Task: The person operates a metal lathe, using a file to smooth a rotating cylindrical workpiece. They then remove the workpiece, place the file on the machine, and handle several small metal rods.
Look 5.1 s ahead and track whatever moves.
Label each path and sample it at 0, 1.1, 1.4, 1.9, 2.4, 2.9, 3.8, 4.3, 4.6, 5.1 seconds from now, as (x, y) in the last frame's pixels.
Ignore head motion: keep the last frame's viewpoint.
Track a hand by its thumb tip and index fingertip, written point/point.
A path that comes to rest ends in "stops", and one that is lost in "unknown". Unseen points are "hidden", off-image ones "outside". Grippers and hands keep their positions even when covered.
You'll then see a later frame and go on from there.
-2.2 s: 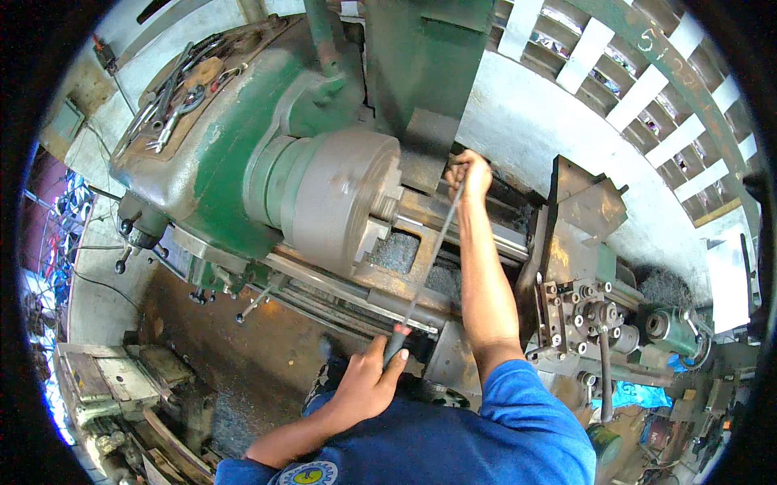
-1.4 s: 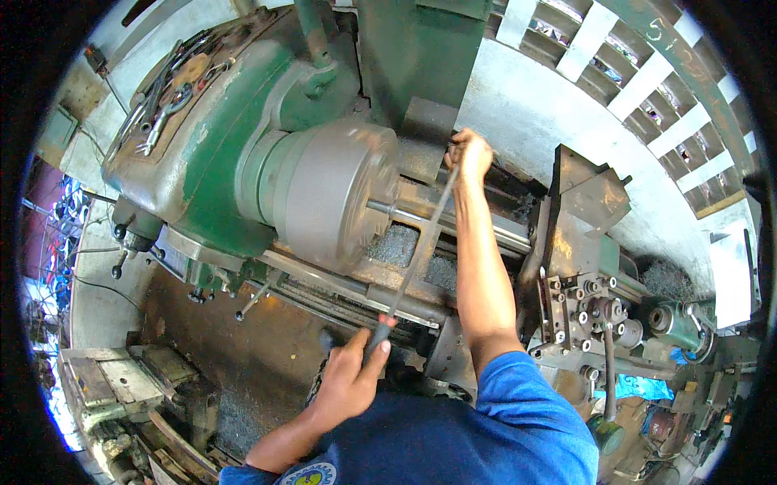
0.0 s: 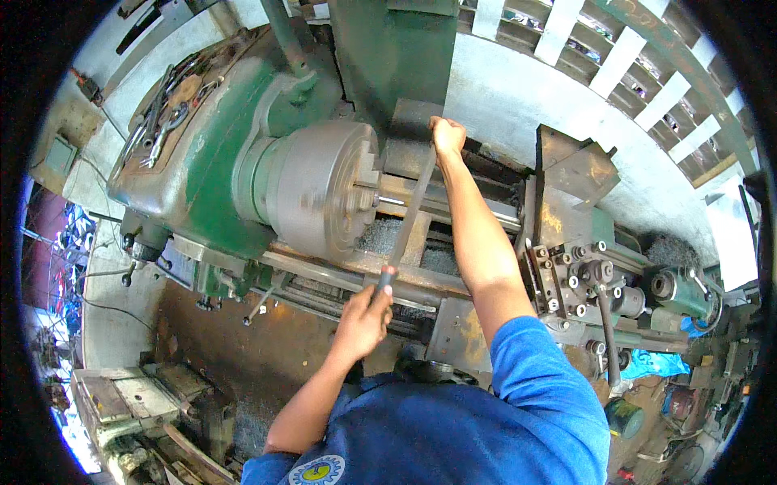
long metal file with grey and red handle: (408, 223) (398, 255) (405, 241) (401, 251) (392, 263) (393, 264) (285, 344) (391, 263) (404, 261) (423, 292)
left hand: (389, 284)/(389, 305) (379, 331)/(376, 323) (391, 313)/(385, 304) (385, 332)/(382, 318) (375, 343)/(370, 327) (374, 347)/(373, 336) (331, 385)/(323, 388) (379, 401)/(370, 350) (348, 388)/(344, 347) (307, 378)/(312, 368)
right hand: (433, 123)/(434, 129) (416, 141)/(418, 149) (418, 130)/(420, 138) (413, 142)/(417, 150) (410, 153)/(414, 160) (409, 154)/(411, 159) (286, 236)/(349, 153) (384, 294)/(418, 251) (406, 268)/(420, 241) (412, 236)/(422, 221)

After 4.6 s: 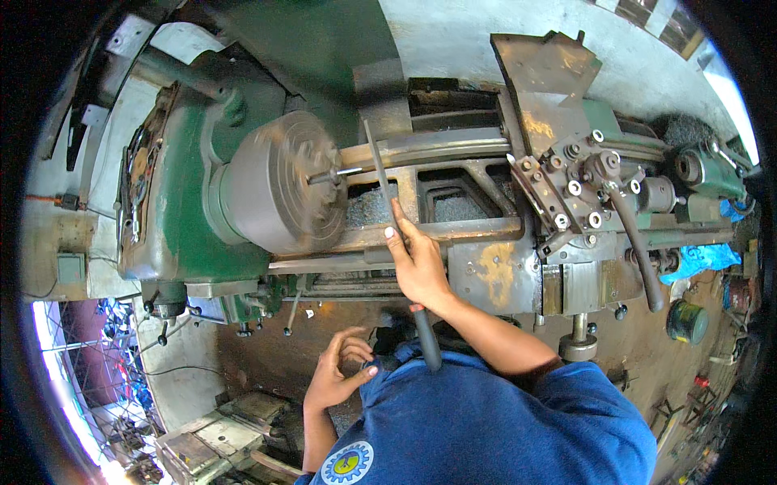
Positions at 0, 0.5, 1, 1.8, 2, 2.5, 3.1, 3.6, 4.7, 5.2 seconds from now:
long metal file with grey and red handle: (396, 224) (431, 248) (303, 319) (150, 173) (140, 194) (148, 178) (122, 214) hidden outside outside
long spindle control lever: (293, 313) (293, 313) (299, 309) (312, 312) (311, 315) (290, 322) stops
left hand: (378, 370)/(363, 330) (348, 368)/(352, 357) (315, 322)/(308, 319) (342, 312)/(337, 314) (345, 313)/(340, 312) (320, 358)/(323, 354) (298, 374)/(301, 370) (110, 273)/(113, 260) outside outside
right hand: (391, 232)/(398, 200) (391, 197)/(400, 178) (222, 293)/(219, 244) (131, 188)/(132, 156) (122, 208)/(125, 178) (124, 188)/(129, 178) (101, 212)/(98, 195) (132, 258)/(117, 250) (139, 250)/(136, 235) (140, 235)/(144, 216)

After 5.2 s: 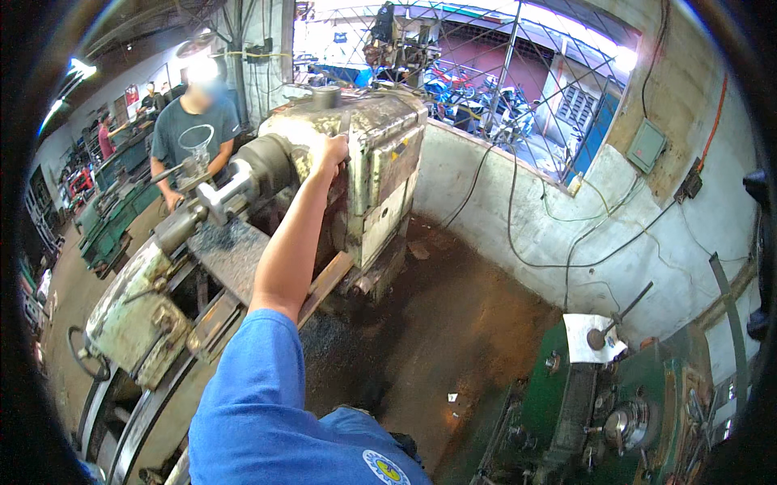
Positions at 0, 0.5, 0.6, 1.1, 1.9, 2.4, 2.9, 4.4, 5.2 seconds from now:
long metal file with grey and red handle: (342, 129) (360, 101) (361, 102) (367, 100) hidden hidden hidden hidden hidden
short speed lever with black ball knob: (650, 459) (650, 459) (650, 459) (650, 459) (650, 459) (650, 459) (649, 459) (666, 422) (675, 424)
left hand: (346, 139)/(344, 149) (361, 107)/(355, 111) (360, 105)/(356, 111) (360, 111)/(352, 109) (423, 261)/(419, 241) (525, 467)/(527, 463) (648, 472)/(648, 461) (680, 426)/(662, 425) outside/(653, 478)

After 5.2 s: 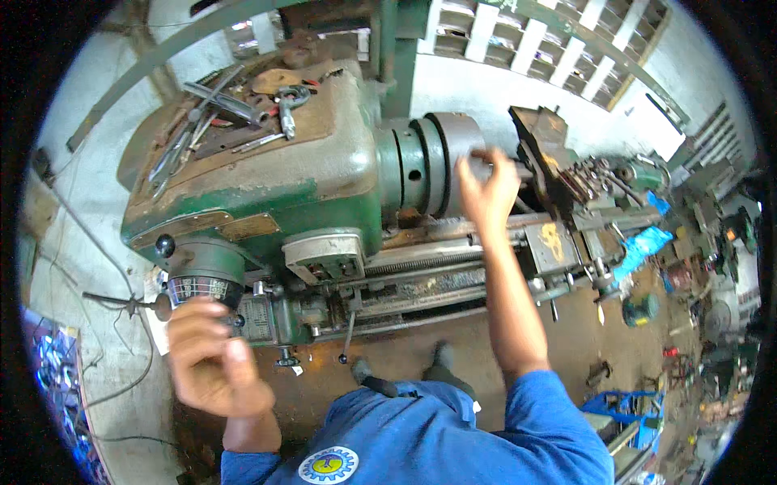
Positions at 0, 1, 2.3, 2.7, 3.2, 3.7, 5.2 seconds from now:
T-handle chuck key: (200, 109) (203, 105) (244, 101) (432, 147) (430, 153) (434, 114) (474, 93)
left hand: (245, 335)/(227, 337) (207, 112)/(193, 113) (305, 70)/(287, 63) (477, 155)/(455, 141) (467, 157)/(462, 143) (464, 127)/(456, 110) (471, 119)/(442, 85)
right hand: (454, 165)/(470, 161) (441, 192)/(485, 161) (468, 276)/(471, 261) (458, 206)/(483, 165) (458, 207)/(474, 171) (457, 174)/(468, 149) (497, 113)/(508, 106)

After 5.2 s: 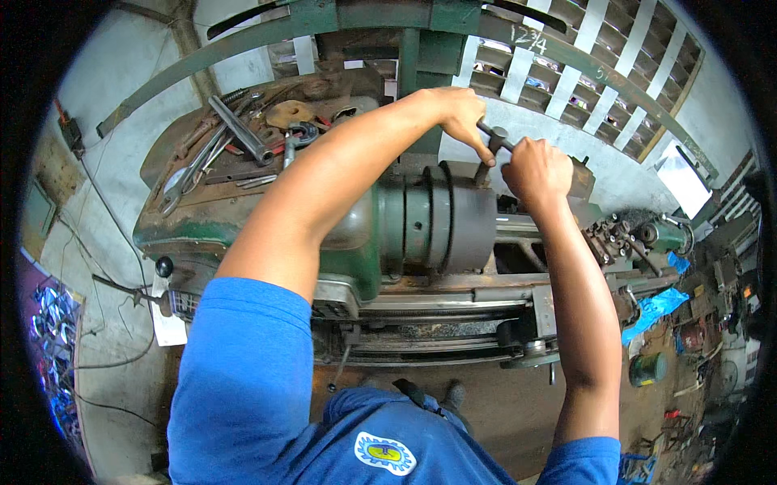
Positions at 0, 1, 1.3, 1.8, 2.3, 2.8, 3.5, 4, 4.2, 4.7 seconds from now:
T-handle chuck key: (495, 142) (496, 137) (500, 143) (508, 133) (481, 130) (484, 120) (473, 161) (491, 257) (491, 303) (486, 147)
round grey lathe chuck: (467, 222) (467, 222) (467, 222) (467, 222) (467, 222) (467, 222) (467, 222) (468, 203) (468, 216) (470, 222)
left hand: (484, 173)/(460, 132) (500, 159)/(473, 121) (494, 168)/(468, 121) (487, 156)/(455, 122) (519, 147)/(525, 158) (498, 135)/(481, 136) (493, 175)/(484, 180) (476, 244)/(491, 211) (489, 193)/(460, 150) (489, 220)/(462, 179)
right hand: (513, 169)/(526, 162) (528, 164)/(534, 160) (527, 173)/(540, 166) (530, 139)/(533, 130) (425, 94)/(454, 102) (420, 177)/(430, 155) (483, 93)/(514, 91) (468, 269)/(472, 254) (482, 306)/(485, 299) (481, 164)/(499, 160)

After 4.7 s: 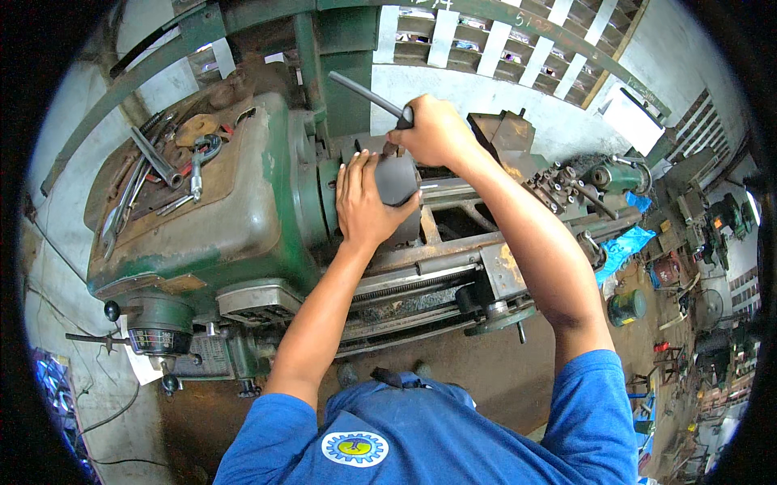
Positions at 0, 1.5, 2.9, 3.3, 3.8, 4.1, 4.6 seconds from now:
T-handle chuck key: (395, 116) (392, 104) (384, 100) (372, 86) (382, 110) (381, 106) (387, 106)
left hand: (414, 191)/(376, 154) (415, 111)/(352, 106) (403, 108)/(338, 95) (388, 110)/(356, 113) (419, 103)/(400, 113) (413, 89)/(399, 91) (408, 100)/(400, 101)
right hand: (391, 135)/(412, 126) (425, 122)/(442, 108) (428, 100)/(431, 90) (399, 61)/(393, 41) (345, 101)/(351, 100) (437, 118)/(435, 136) (422, 191)/(421, 190)

